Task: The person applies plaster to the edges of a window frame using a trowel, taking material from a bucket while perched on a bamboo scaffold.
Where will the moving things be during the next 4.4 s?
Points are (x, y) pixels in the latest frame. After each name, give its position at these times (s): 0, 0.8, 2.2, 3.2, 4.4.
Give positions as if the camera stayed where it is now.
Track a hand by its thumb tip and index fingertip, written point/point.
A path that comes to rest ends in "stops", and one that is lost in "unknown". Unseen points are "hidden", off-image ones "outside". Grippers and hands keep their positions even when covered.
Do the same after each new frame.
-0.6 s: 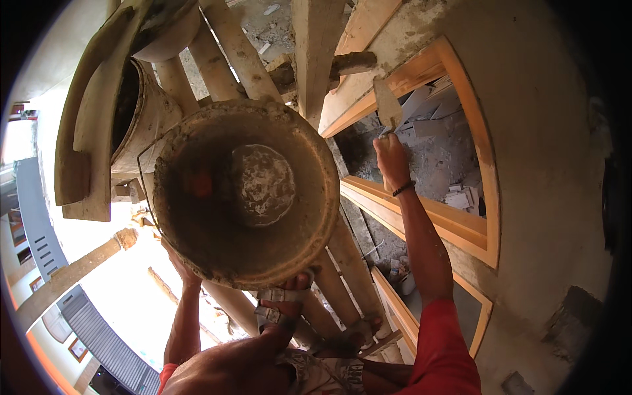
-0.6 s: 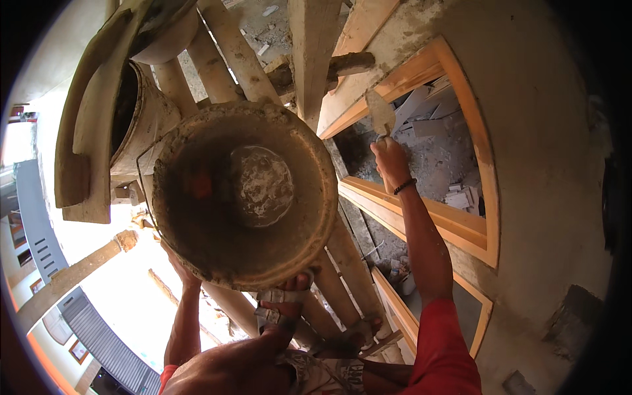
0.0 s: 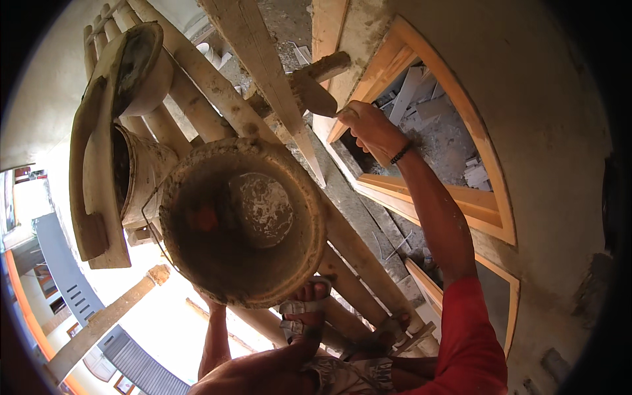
pointed metal trowel with wooden handle: (322, 102) (315, 92) (337, 141) (388, 91) (382, 156)
left hand: (213, 277)/(195, 262) (213, 280)/(196, 265) (208, 280)/(195, 261) (211, 270)/(196, 257) (207, 253)/(196, 256)
right hand: (341, 115)/(346, 121) (328, 98)/(335, 110) (346, 140)/(345, 145) (387, 126)/(396, 113) (377, 187)/(382, 176)

